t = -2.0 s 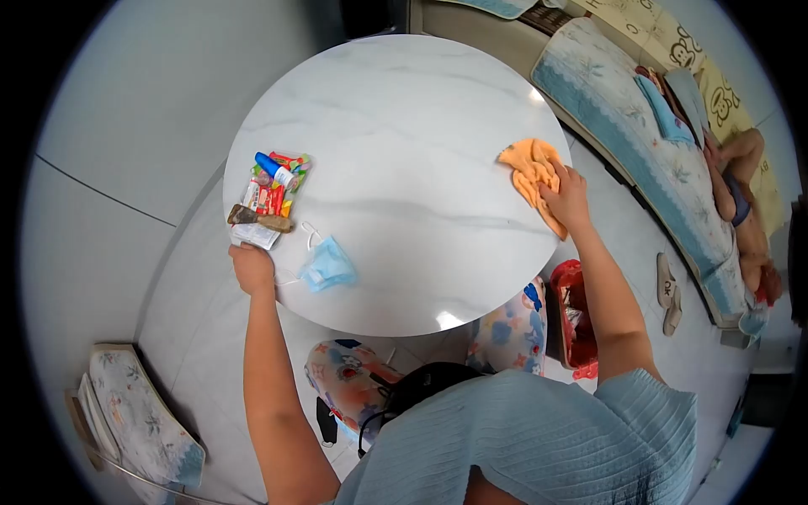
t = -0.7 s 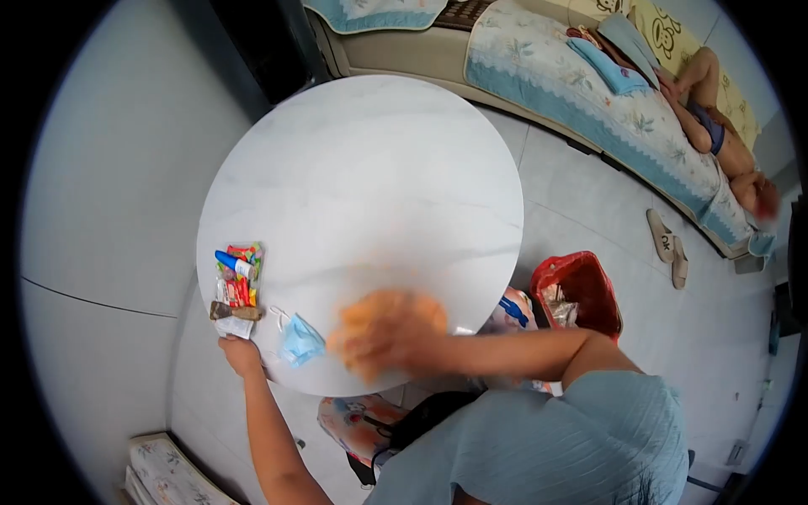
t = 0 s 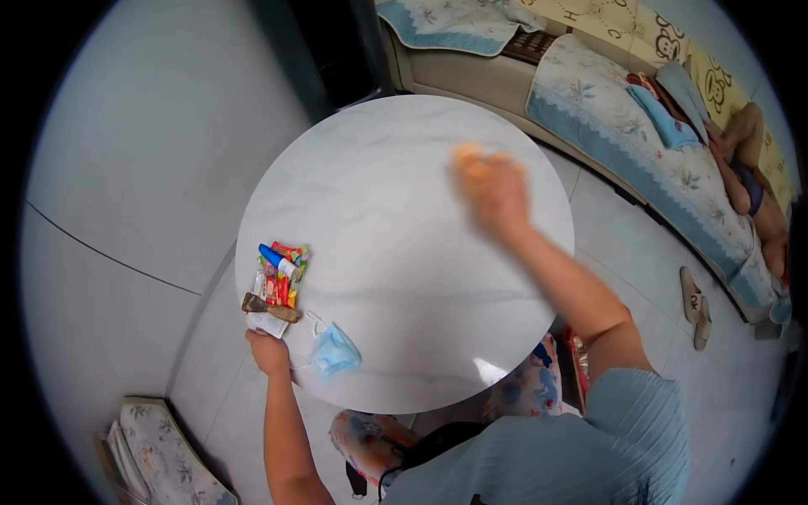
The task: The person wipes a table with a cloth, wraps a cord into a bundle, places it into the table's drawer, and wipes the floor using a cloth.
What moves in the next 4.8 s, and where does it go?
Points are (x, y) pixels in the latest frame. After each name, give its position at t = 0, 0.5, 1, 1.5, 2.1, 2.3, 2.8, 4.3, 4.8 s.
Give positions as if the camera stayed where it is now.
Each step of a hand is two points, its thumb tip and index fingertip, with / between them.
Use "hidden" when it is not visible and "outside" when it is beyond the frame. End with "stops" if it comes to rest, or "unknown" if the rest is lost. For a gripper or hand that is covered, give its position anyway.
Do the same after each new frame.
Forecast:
orange cloth: (473, 167) (483, 155) (487, 189) (572, 187) (442, 323) (460, 291) (606, 210) (583, 250) (487, 333)
right hand: (482, 184)/(476, 173) (489, 158)/(485, 155) (488, 209)/(484, 198) (575, 201)/(576, 195) (432, 347)/(411, 339) (442, 321)/(427, 313) (613, 216)/(608, 201) (587, 265)/(589, 255) (462, 356)/(452, 345)

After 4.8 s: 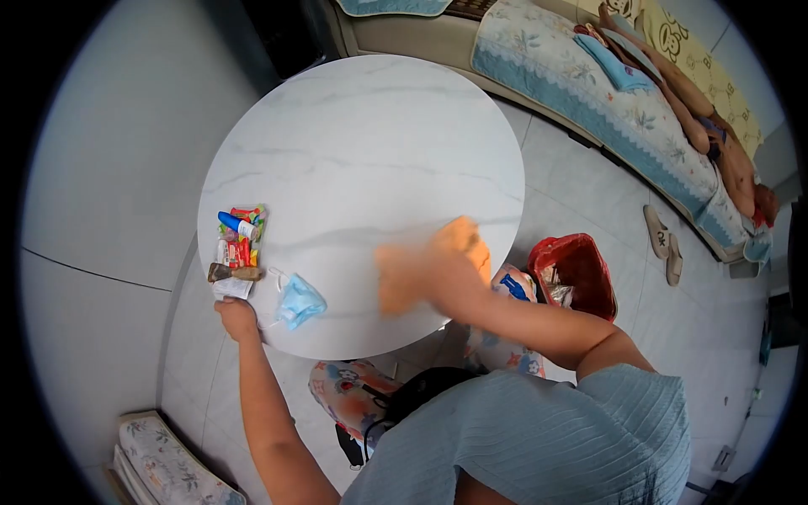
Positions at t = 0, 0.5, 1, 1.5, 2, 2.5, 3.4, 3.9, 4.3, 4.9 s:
orange cloth: (444, 259) (603, 218) (482, 212) (455, 232) (423, 241) (441, 243) (429, 245) (495, 163) (518, 148) (518, 149)
right hand: (422, 284)/(411, 274) (608, 207)/(600, 200) (515, 179)/(488, 172) (486, 229)/(470, 206) (452, 261)/(427, 237) (366, 314)/(346, 293) (431, 271)/(415, 239) (501, 176)/(488, 162) (522, 157)/(514, 143) (524, 160)/(515, 146)

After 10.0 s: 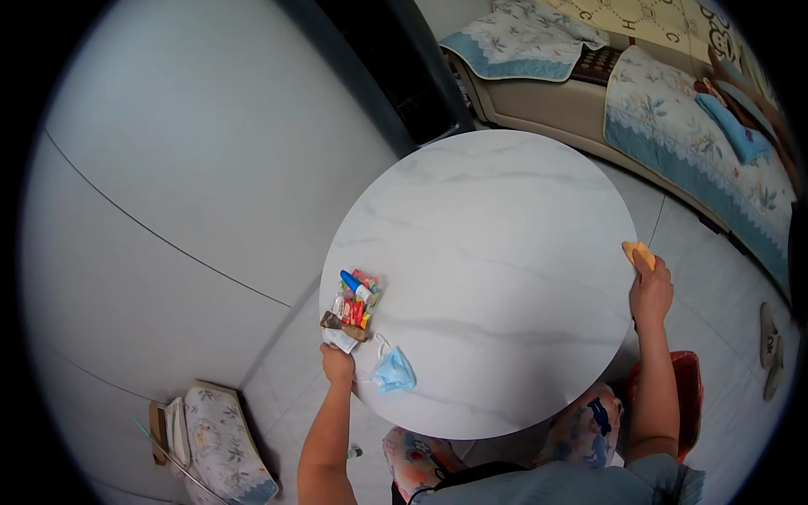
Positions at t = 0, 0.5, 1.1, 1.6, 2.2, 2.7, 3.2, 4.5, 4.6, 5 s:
orange cloth: (639, 254) (638, 253) (638, 254) (638, 254) (638, 254) (635, 274) (595, 354) (481, 350) (480, 349) (481, 343)
blue face mask: (394, 370) (394, 370) (394, 370) (394, 370) (394, 370) (394, 370) (394, 370) (394, 370) (394, 370) (438, 393)
left hand: (332, 343)/(328, 346) (333, 343)/(328, 346) (333, 343)/(328, 346) (333, 343)/(328, 346) (333, 342)/(329, 345) (333, 341)/(329, 344) (334, 341)/(330, 345) (315, 354)/(297, 350) (348, 365)/(324, 350) (425, 410)/(422, 389)
right hand: (643, 274)/(639, 253) (643, 274)/(639, 253) (643, 274)/(639, 254) (643, 274)/(639, 254) (643, 273)/(638, 253) (641, 294)/(634, 274) (599, 380)/(595, 355) (496, 372)/(475, 354) (497, 372)/(476, 353) (498, 365)/(477, 346)

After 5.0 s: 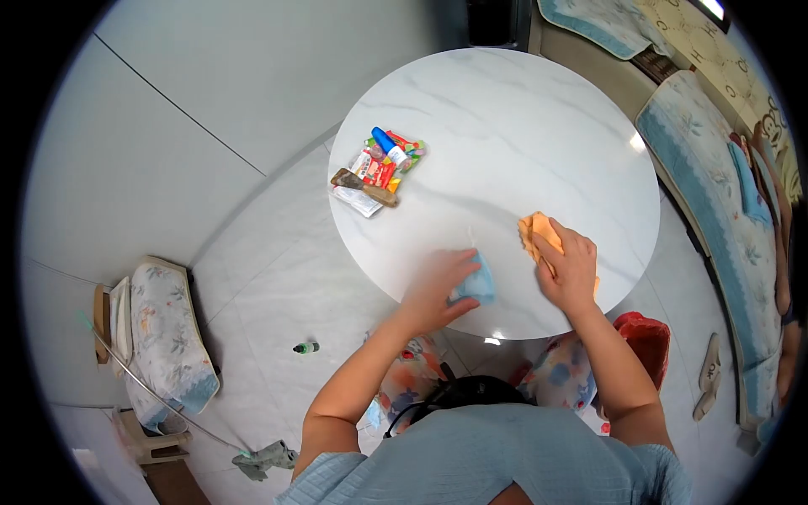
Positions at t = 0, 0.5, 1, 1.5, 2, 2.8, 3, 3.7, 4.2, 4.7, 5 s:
blue face mask: (473, 280) (397, 244) (397, 244) (397, 244) (397, 244) hidden hidden (339, 273) (367, 408) (367, 404) (367, 401)
blue face mask: (371, 415) (371, 415) (371, 415) (371, 415) (371, 415) (371, 415) (371, 415) (371, 415) (371, 415) (371, 403) (344, 421)
pile of packets with scraper and bottle: (377, 170) (377, 170) (376, 171) (474, 146) (545, 173) stops
left hand: (468, 295)/(476, 267) (352, 213)/(355, 218) (360, 200)/(357, 202) (438, 173)/(434, 169) (512, 181)/(508, 181) (459, 298)/(461, 269) (391, 249)/(386, 223) (318, 249)/(311, 223) (358, 415)/(355, 412) (382, 406)/(373, 406) (359, 402)/(355, 403)
right hand: (548, 262)/(538, 236) (548, 258)/(539, 234) (538, 266)/(528, 242) (543, 266)/(536, 242) (546, 262)/(541, 237) (544, 258)/(536, 232) (543, 257)/(535, 232) (536, 257)/(528, 234) stops

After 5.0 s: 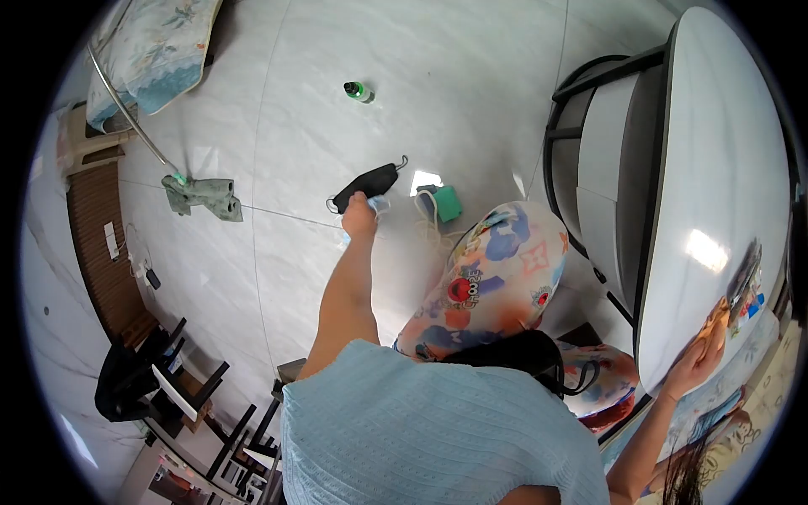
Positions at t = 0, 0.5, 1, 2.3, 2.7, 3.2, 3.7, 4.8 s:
orange cloth: (716, 322) (715, 318) (714, 322) (699, 346) stops
blue face mask: (375, 206) (371, 169) (428, 41) (640, 441) hidden hidden hidden hidden
blue face mask: (348, 236) (388, 209) (667, 346) (629, 458) hidden hidden hidden hidden
black face mask: (367, 186) (384, 163) (513, 84) (656, 443) hidden hidden hidden hidden
left hand: (369, 206)/(364, 203) (373, 177)/(369, 175) (489, 71)/(497, 63) (708, 373)/(708, 368) (742, 277)/(746, 261) (432, 231)/(412, 225) (439, 190)/(441, 196) unknown
right hand: (706, 342)/(720, 324) (707, 343)/(721, 325) (707, 346)/(732, 334) (626, 453)/(634, 453) (636, 427)/(654, 432) (664, 389)/(691, 379) (663, 396)/(687, 385) (678, 420)/(703, 414)

